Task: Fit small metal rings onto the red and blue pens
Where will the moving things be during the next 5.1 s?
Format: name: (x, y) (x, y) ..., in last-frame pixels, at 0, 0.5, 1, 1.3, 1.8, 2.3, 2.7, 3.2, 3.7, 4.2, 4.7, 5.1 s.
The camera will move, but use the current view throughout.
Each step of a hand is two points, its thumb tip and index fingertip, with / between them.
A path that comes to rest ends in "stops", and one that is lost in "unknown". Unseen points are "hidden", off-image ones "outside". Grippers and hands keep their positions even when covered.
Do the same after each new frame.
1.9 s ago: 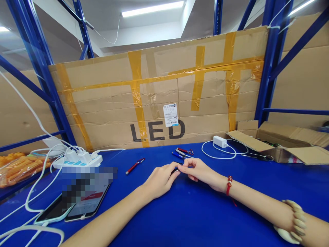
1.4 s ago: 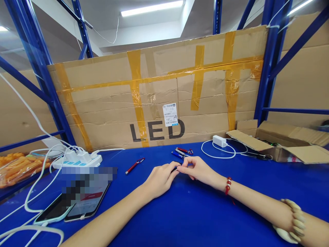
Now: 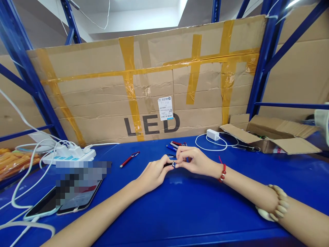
dark pen with silver tip: (169, 165) (168, 164) (168, 163) (168, 163) (168, 162) (168, 159) (168, 163) (168, 162) (168, 161) (166, 158) (167, 158) (167, 161)
small metal ring: (174, 165) (172, 163) (172, 162) (172, 162) (172, 160) (172, 158) (173, 162) (172, 162) (171, 159) (170, 157) (171, 157) (172, 160)
left hand: (172, 166)/(174, 166) (171, 165)/(170, 167) (171, 164)/(169, 166) (171, 165)/(169, 166) (170, 163)/(174, 159) (170, 161)/(173, 160) (169, 166)/(172, 163) (168, 165)/(172, 161) (169, 164)/(172, 159) (166, 160)/(169, 155) (167, 161)/(170, 157) (168, 164)/(171, 160)
right hand: (177, 164)/(179, 168) (175, 164)/(180, 166) (173, 162)/(178, 165) (172, 161)/(179, 165) (171, 161)/(177, 164) (172, 160)/(174, 162) (170, 163)/(177, 168) (169, 162)/(178, 168) (168, 159)/(178, 167) (170, 159)/(169, 155) (171, 159)/(170, 157) (171, 162)/(172, 162)

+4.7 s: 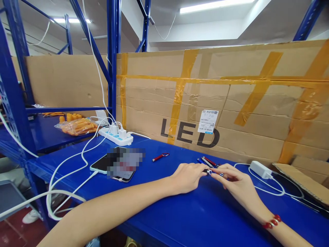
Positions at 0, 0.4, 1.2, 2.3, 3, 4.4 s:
dark pen with silver tip: (205, 171) (206, 174) (206, 176) (205, 173) (207, 179) (204, 176)
small metal ring: (209, 172) (211, 176) hidden (210, 174) (211, 179) (221, 199)
left hand: (205, 174)/(208, 171) (207, 178)/(210, 175) (208, 179)/(213, 177) (206, 176)/(208, 175) (209, 182)/(209, 182) (207, 179)/(205, 177)
right hand: (212, 175)/(209, 171) (212, 177)/(211, 178) (209, 175)/(216, 186) (213, 177)/(212, 177) (213, 181)/(218, 186) unknown

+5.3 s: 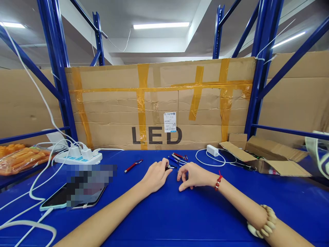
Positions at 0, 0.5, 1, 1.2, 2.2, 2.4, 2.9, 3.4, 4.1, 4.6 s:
dark pen with silver tip: (169, 167) (168, 168) (167, 168) (168, 169) (167, 171) (167, 170) (165, 168) (166, 171) stops
small metal ring: hidden hidden hidden (177, 167) hidden hidden (177, 173) hidden hidden hidden
left hand: (171, 169)/(168, 167) (172, 169)/(168, 169) (172, 169)/(167, 169) (173, 171)/(168, 170) (172, 173)/(168, 172) (172, 174)/(168, 172) (171, 171)/(165, 170) (172, 173)/(165, 174) stops
right hand: (179, 191)/(179, 183) (178, 181)/(175, 179) (180, 174)/(175, 171) (179, 169)/(173, 163) (171, 170)/(168, 170) (170, 171)/(168, 172) (176, 167)/(175, 165) (177, 172)/(177, 173) (176, 175)/(176, 176) (176, 175)/(174, 175)

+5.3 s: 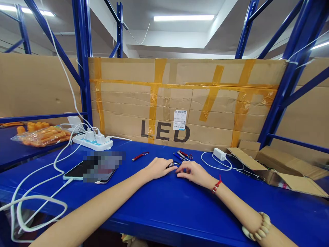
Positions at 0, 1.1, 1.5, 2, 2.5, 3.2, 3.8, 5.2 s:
dark pen with silver tip: (171, 165) (173, 163) (174, 162) (175, 163) (175, 164) (177, 167) stops
left hand: (176, 167)/(170, 168) (175, 163)/(171, 165) (175, 163)/(174, 163) (174, 163)/(175, 163) (175, 164)/(174, 166) (176, 168)/(178, 169) (177, 168)/(181, 166) (177, 168)/(179, 168)
right hand: (177, 174)/(176, 174) (179, 171)/(179, 173) (179, 171)/(179, 172) (176, 176)/(176, 173) (178, 172)/(178, 173) (180, 167)/(181, 168) stops

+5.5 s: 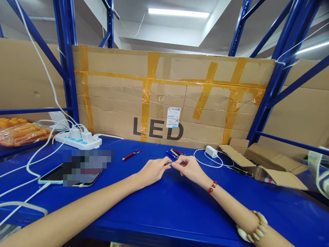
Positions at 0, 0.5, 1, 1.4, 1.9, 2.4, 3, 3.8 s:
right hand: (171, 163)/(174, 168) (171, 162)/(172, 167) (171, 162)/(172, 167) (171, 162)/(172, 167) (171, 163)/(172, 168) (171, 162)/(171, 167) (171, 163)/(170, 162) (172, 164)/(170, 162)

